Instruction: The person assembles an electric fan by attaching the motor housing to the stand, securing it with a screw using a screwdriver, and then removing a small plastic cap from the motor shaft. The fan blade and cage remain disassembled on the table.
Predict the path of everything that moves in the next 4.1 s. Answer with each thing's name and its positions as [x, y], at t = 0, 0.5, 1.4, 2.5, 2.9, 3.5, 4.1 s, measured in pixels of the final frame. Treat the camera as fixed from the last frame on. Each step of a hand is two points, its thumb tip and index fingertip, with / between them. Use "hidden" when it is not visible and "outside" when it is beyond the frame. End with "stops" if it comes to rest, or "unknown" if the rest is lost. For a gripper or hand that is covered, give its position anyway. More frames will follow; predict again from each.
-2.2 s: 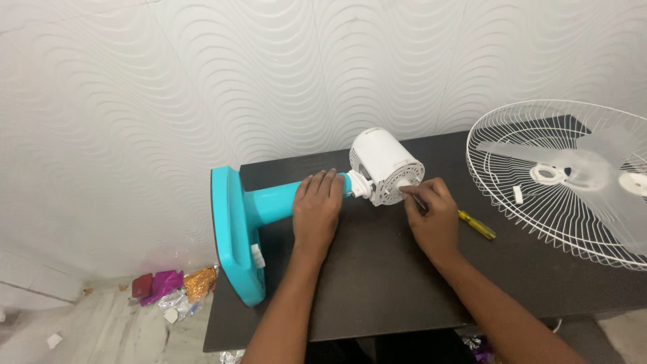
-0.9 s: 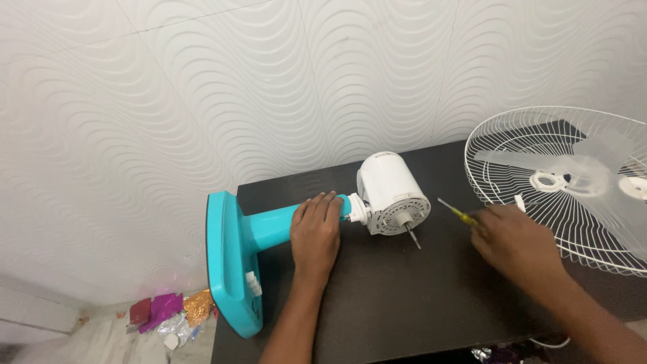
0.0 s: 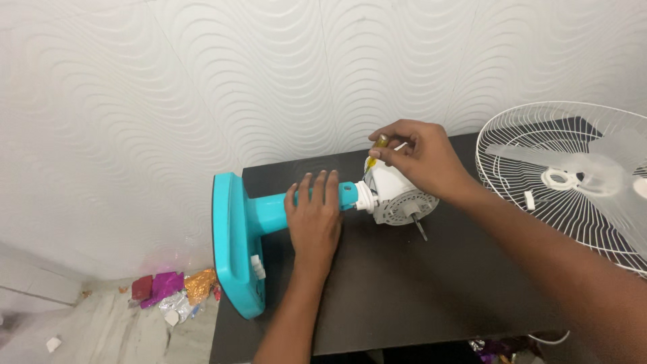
yellow-handled screwdriver: [373, 159] [353, 168] [352, 160] [352, 157] [352, 170] stops
left hand: [331, 202]/[331, 173] [323, 206]/[324, 183] [322, 209]/[324, 185] [360, 166]/[356, 159] [368, 177]/[356, 162] [364, 173]/[351, 160] [363, 175]/[352, 163]
right hand: [373, 154]/[371, 142] [351, 164]/[349, 153] [354, 149]/[346, 137] [354, 153]/[344, 138] [343, 162]/[372, 155] [346, 156]/[370, 151] [347, 153]/[371, 149]

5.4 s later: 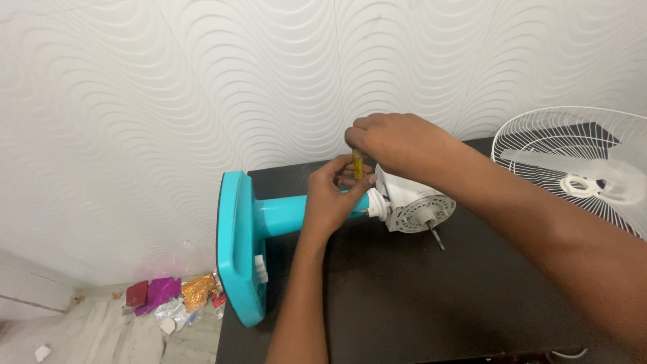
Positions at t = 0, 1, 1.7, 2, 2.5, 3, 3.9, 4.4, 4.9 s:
right hand: [365, 154]/[367, 150] [363, 157]/[364, 149] [359, 153]/[359, 144] [357, 154]/[370, 147] [356, 156]/[363, 142] [350, 158]/[380, 158] [347, 158]/[375, 151] [355, 151]/[371, 147] [352, 163]/[388, 159]

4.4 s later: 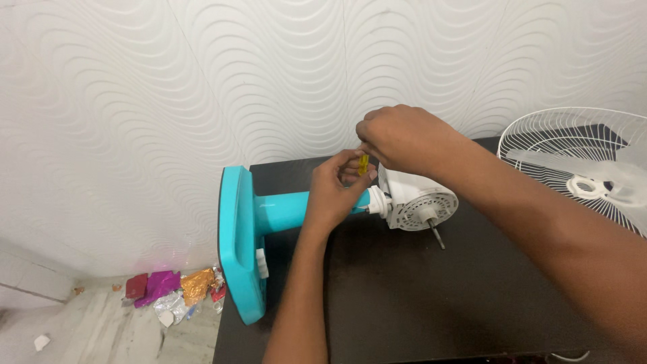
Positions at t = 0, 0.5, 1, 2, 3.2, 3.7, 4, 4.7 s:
yellow-handled screwdriver: [363, 165] [367, 171] [366, 161] [366, 165] [363, 163] [368, 176] [369, 186] [373, 189]
left hand: [373, 173]/[367, 153] [381, 181]/[368, 168] [370, 170]/[371, 152] [372, 174]/[366, 156] [371, 170]/[364, 157] [336, 211]/[340, 197] [335, 213]/[340, 203] [335, 214]/[340, 207]
right hand: [362, 148]/[378, 145] [358, 160]/[395, 157] [368, 152]/[382, 147] [361, 151]/[382, 148] [366, 149]/[375, 147] [377, 179]/[376, 171] [372, 190]/[385, 175] [379, 192]/[391, 176]

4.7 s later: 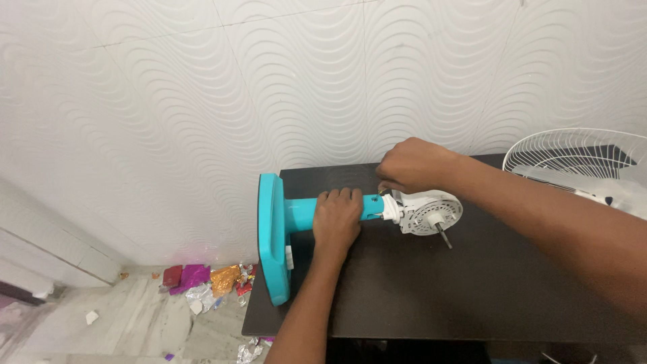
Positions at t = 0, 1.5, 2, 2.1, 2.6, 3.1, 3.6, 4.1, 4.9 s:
right hand: [385, 191]/[396, 179] [378, 189]/[389, 178] [388, 193]/[385, 185] [386, 194]/[387, 185] [389, 198]/[379, 185] [381, 195]/[394, 182] [386, 191]/[391, 181] [389, 192]/[386, 184] [391, 194]/[398, 182]

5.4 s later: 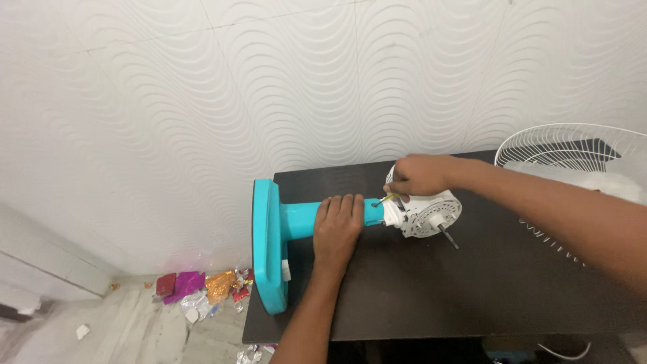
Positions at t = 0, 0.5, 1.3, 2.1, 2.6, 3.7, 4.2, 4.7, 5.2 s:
yellow-handled screwdriver: [390, 196] [460, 215] [452, 242] [451, 246] [509, 240] [447, 217] [454, 219] [451, 195] [461, 169]
teal fan stand with white motor: [326, 217] [325, 217] [325, 214] [325, 214] [322, 216] [326, 208] [325, 211] [327, 212] [373, 232]
left hand: [355, 208]/[357, 195] [355, 213]/[360, 196] [363, 215]/[365, 197] [364, 213]/[367, 196] [366, 217]/[372, 198] [354, 208]/[357, 188] [335, 205]/[342, 168] [249, 174]/[276, 181] [292, 220]/[303, 232]
right hand: [386, 190]/[411, 200] [459, 219]/[455, 217] [438, 246]/[438, 238] [435, 248]/[435, 236] [489, 241]/[491, 223] [432, 223]/[437, 177] [419, 237]/[446, 180] [433, 220]/[434, 173] [455, 197]/[470, 160]

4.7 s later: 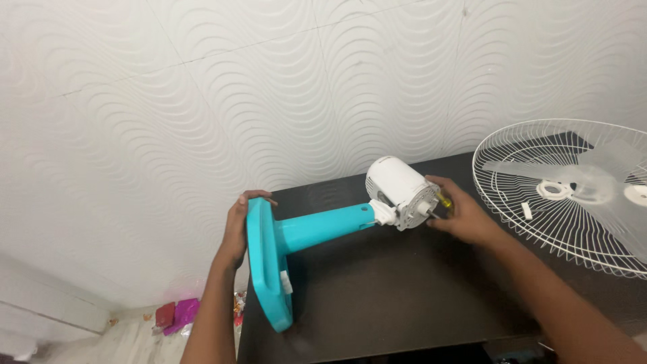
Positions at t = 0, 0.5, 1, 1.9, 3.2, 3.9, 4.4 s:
yellow-handled screwdriver: [443, 199] [451, 173] [438, 230] [430, 236] [386, 237] [379, 197] [388, 198]
teal fan stand with white motor: [321, 226] [368, 244] [420, 253] [433, 265] [421, 277] [398, 189] [400, 189]
left hand: [240, 196]/[268, 199] [285, 240]/[298, 250] [423, 285]/[389, 284] [389, 214]/[368, 179] [330, 229]/[311, 201] [332, 236]/[284, 206] [330, 234]/[290, 204]
right hand: [428, 226]/[425, 179] [447, 201]/[458, 163] [422, 248]/[447, 261] [422, 256]/[431, 258] [397, 273]/[393, 247] [399, 211]/[371, 191] [389, 210]/[377, 179]

